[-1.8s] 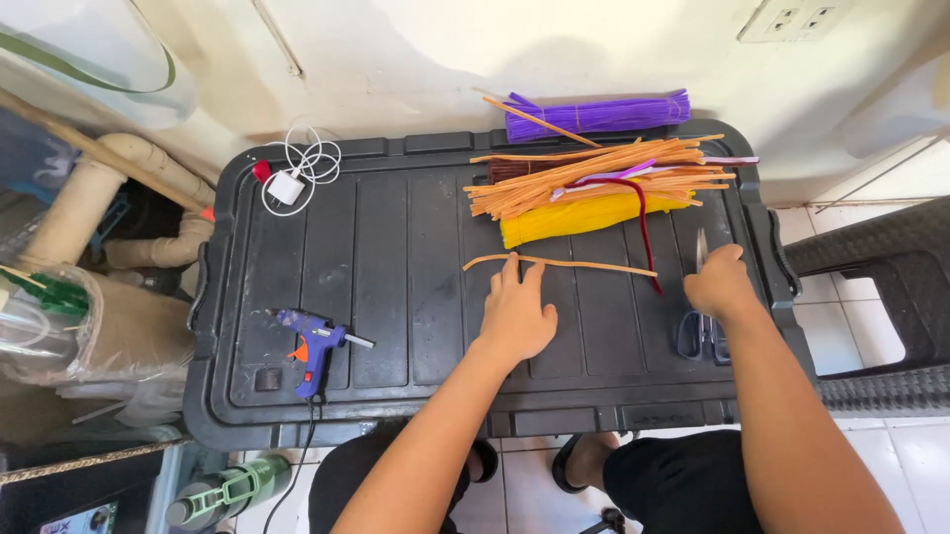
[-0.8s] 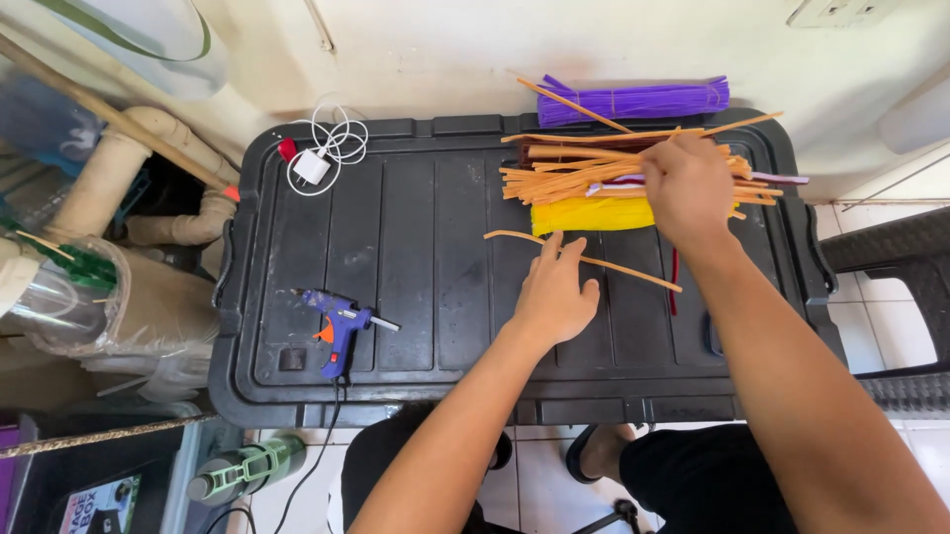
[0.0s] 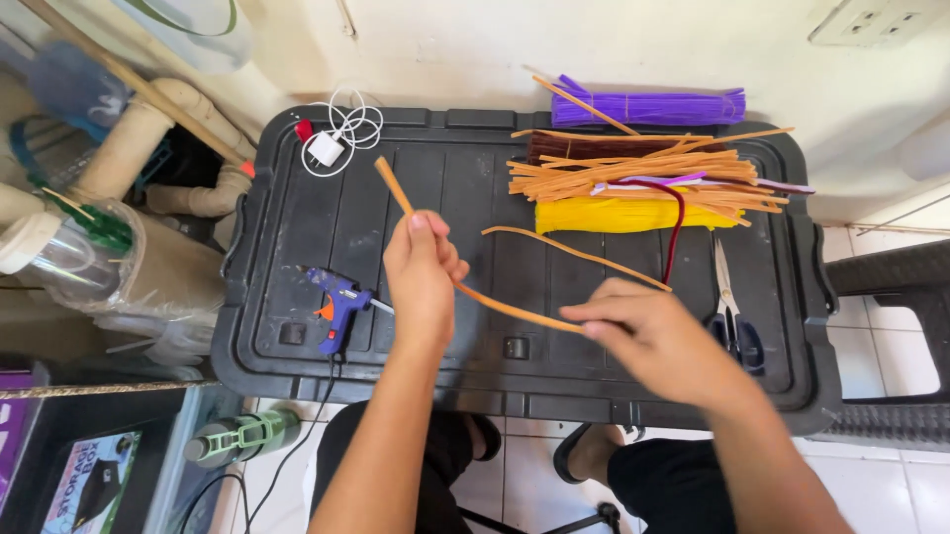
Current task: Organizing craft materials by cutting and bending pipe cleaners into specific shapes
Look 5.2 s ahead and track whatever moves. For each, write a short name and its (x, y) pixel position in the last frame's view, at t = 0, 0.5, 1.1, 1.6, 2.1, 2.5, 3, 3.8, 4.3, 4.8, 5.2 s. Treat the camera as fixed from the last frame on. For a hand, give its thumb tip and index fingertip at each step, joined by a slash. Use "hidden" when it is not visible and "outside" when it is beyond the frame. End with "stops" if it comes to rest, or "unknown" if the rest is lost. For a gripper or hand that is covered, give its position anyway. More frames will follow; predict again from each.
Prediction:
orange pipe cleaner: (457, 285) (445, 267) (513, 311) (488, 272) (559, 305) (597, 275) (577, 334) (518, 260) (492, 256) stops
left hand: (413, 219)/(446, 234) (390, 230)/(422, 228) (526, 250)/(550, 254) (450, 215)/(484, 205) (571, 268)/(597, 263) (586, 285)/(609, 300) (592, 281)/(613, 299) (485, 223)/(514, 221) (441, 212)/(467, 212) (441, 221)/(465, 220) (440, 219)/(467, 221)
right hand: (589, 323)/(561, 315) (556, 333)/(541, 291) (614, 278)/(599, 261) (592, 302)/(569, 277) (615, 261)/(618, 246) (623, 249)/(631, 223) (598, 264)/(594, 255) (537, 319)/(540, 304) (522, 300)/(521, 289) (535, 291)/(535, 277) (536, 287)/(530, 280)

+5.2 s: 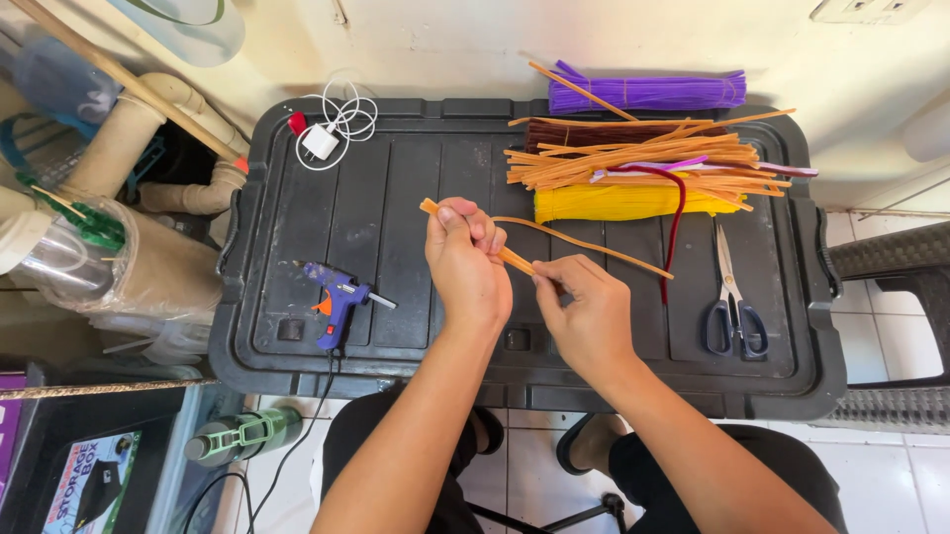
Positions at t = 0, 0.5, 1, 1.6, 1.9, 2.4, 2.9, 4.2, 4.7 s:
orange pipe cleaner: (493, 246) (497, 246) (488, 246) (488, 246) (486, 235) (542, 271) (582, 272) (532, 253) (573, 270)
left hand: (441, 211)/(467, 211) (438, 212)/(463, 213) (427, 208)/(450, 206) (432, 212)/(453, 208) (438, 201)/(462, 199) (521, 212)/(547, 231) (574, 262)/(587, 286) (503, 213)/(538, 212) (580, 283)/(583, 270)
right hand: (539, 278)/(533, 271) (548, 268)/(549, 260) (538, 272)/(536, 269) (535, 277)/(534, 279) (545, 271)/(543, 281) (574, 276)/(566, 279) (601, 255)/(595, 254) (605, 273)/(599, 269) (604, 265)/(593, 265)

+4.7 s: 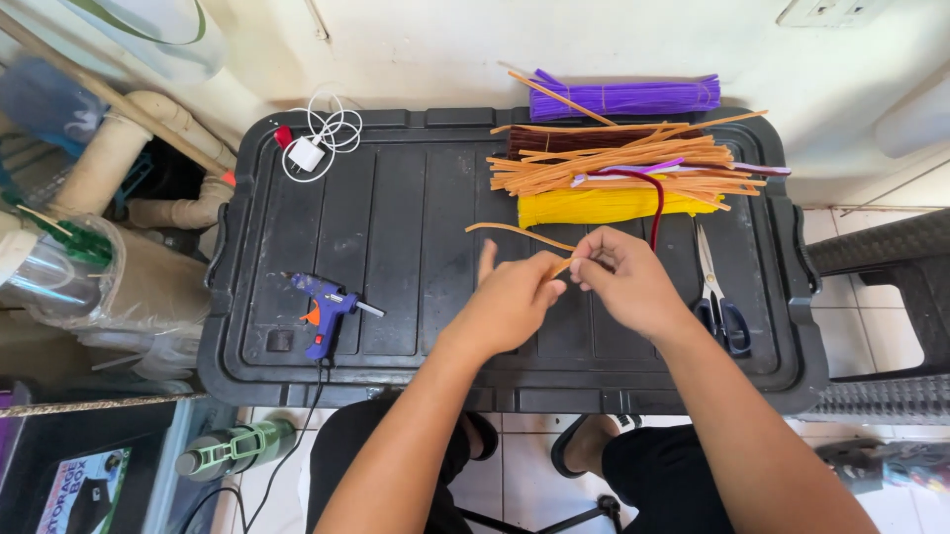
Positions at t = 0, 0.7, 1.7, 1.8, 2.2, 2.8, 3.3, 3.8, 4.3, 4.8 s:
orange pipe cleaner: (552, 271) (388, 248) stops
orange pipe cleaner: (557, 243) (490, 245) (545, 246) (543, 248) (543, 248) (543, 249) (538, 249) (534, 254) (528, 271) (529, 275)
left hand: (560, 284)/(563, 272) (486, 216)/(488, 234) (555, 245)/(566, 255) (558, 249)/(568, 252) (558, 250)/(565, 241) (559, 251)/(567, 241) (558, 251)/(568, 250) (555, 250)/(566, 249) (556, 261)/(567, 278) (566, 263)/(572, 287)
right hand: (582, 266)/(572, 267) (572, 277)/(565, 280) (585, 235)/(583, 223) (588, 235)/(584, 222) (589, 234)/(584, 221) (585, 236)/(578, 223) (580, 242)/(579, 217) (578, 245)/(572, 227) (584, 254)/(575, 243) (577, 244)/(574, 248)

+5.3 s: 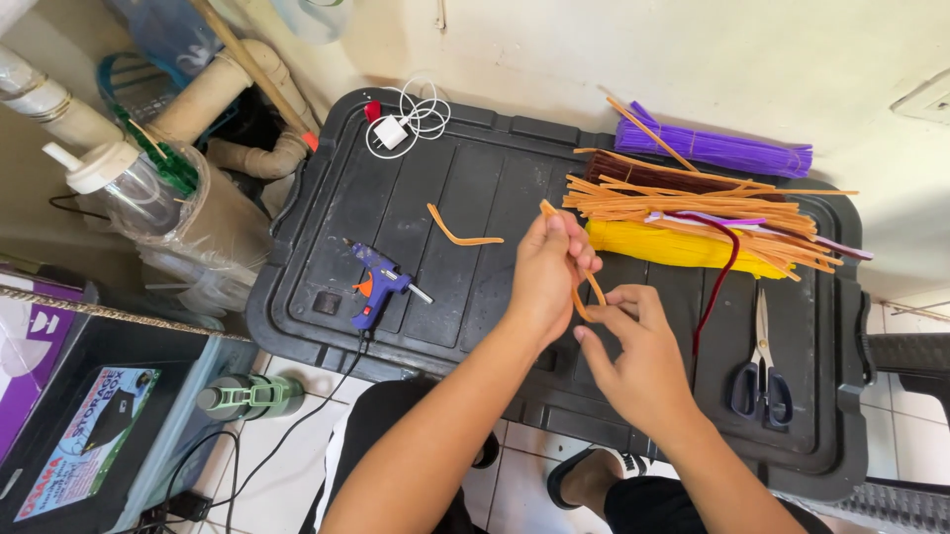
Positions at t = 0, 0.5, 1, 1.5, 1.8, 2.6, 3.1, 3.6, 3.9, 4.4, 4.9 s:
orange pipe cleaner: (580, 273) (565, 265) (565, 262) (564, 258) (565, 258) (563, 257) (563, 238) (521, 234) (469, 230) (448, 243) (448, 243)
orange pipe cleaner: hidden hidden hidden hidden hidden hidden hidden hidden hidden (659, 161) (599, 289)
left hand: (552, 218)/(575, 235) (521, 212)/(544, 226) (525, 209)/(550, 221) (516, 207)/(536, 217) (518, 208)/(538, 219) (517, 207)/(537, 218) (548, 217)/(558, 214) (531, 244)/(556, 237) (533, 225)/(482, 241) (560, 234)/(548, 226) (558, 220)/(578, 227)
right hand: (582, 327)/(588, 316) (591, 308)/(606, 286) (596, 302)/(599, 289) (607, 294)/(614, 285) (602, 294)/(608, 284) (602, 290)/(601, 287) (611, 285)/(609, 285) (561, 290)/(557, 284) (611, 202)/(600, 198) (687, 157)/(675, 154) (669, 318)/(686, 285)

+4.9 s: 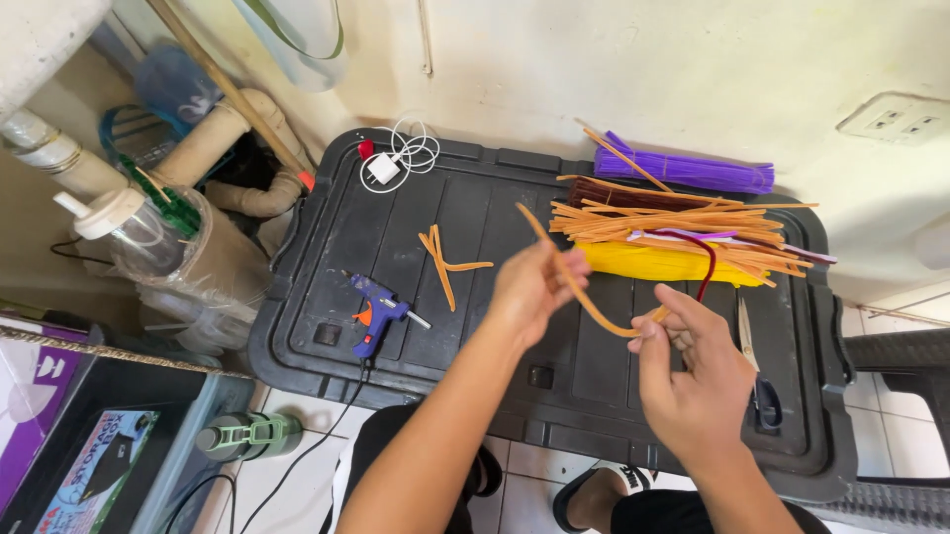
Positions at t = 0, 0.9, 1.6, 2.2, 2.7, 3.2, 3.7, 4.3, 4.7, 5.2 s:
orange pipe cleaner: (588, 304) (631, 343) (635, 326) (641, 317) (630, 354) (610, 331) (628, 293) (628, 293) (563, 300) (547, 298)
left hand: (546, 242)/(565, 248) (629, 303)/(651, 307) (637, 301)/(652, 292) (638, 303)/(657, 292) (637, 311)/(643, 328) (619, 287)/(636, 311) (618, 283)/(631, 305) (619, 284)/(633, 306) (524, 245)/(545, 245) (496, 239)/(516, 239)
right hand: (653, 325)/(664, 294) (663, 298)/(659, 289) (656, 296)/(659, 275) (657, 297)/(660, 276) (647, 313)/(641, 307) (644, 309)/(642, 274) (646, 309)/(652, 267) (647, 306)/(639, 275) (586, 340)/(583, 329) (576, 327)/(587, 308)

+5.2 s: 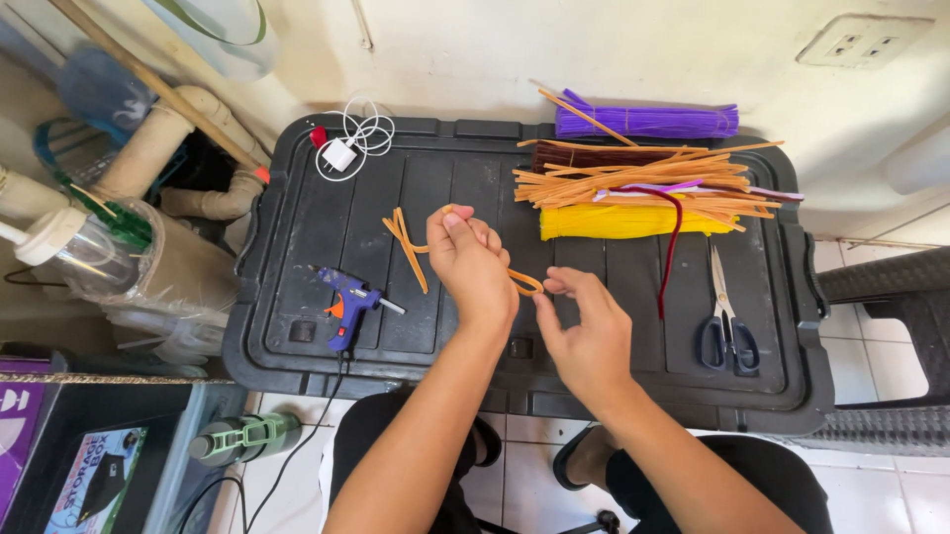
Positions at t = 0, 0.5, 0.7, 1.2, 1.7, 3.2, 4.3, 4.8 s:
orange pipe cleaner: (508, 270) (497, 266) (498, 270) (488, 261) (487, 248) (488, 235) (441, 245) (441, 245)
orange pipe cleaner: hidden hidden hidden hidden hidden hidden (608, 172) (532, 314)
left hand: (450, 215)/(470, 212) (439, 221)/(455, 214) (451, 215)/(471, 211) (434, 217)/(451, 212) (442, 210)/(463, 202) (474, 225)/(487, 212) (528, 223)/(550, 233) (482, 208)/(510, 205)
right hand: (540, 296)/(548, 275) (526, 293)/(523, 282) (519, 299)/(515, 293) (527, 293)/(533, 283) (529, 288)/(530, 291) (541, 272)/(553, 244) (565, 204)/(561, 202) (587, 278)/(579, 278)

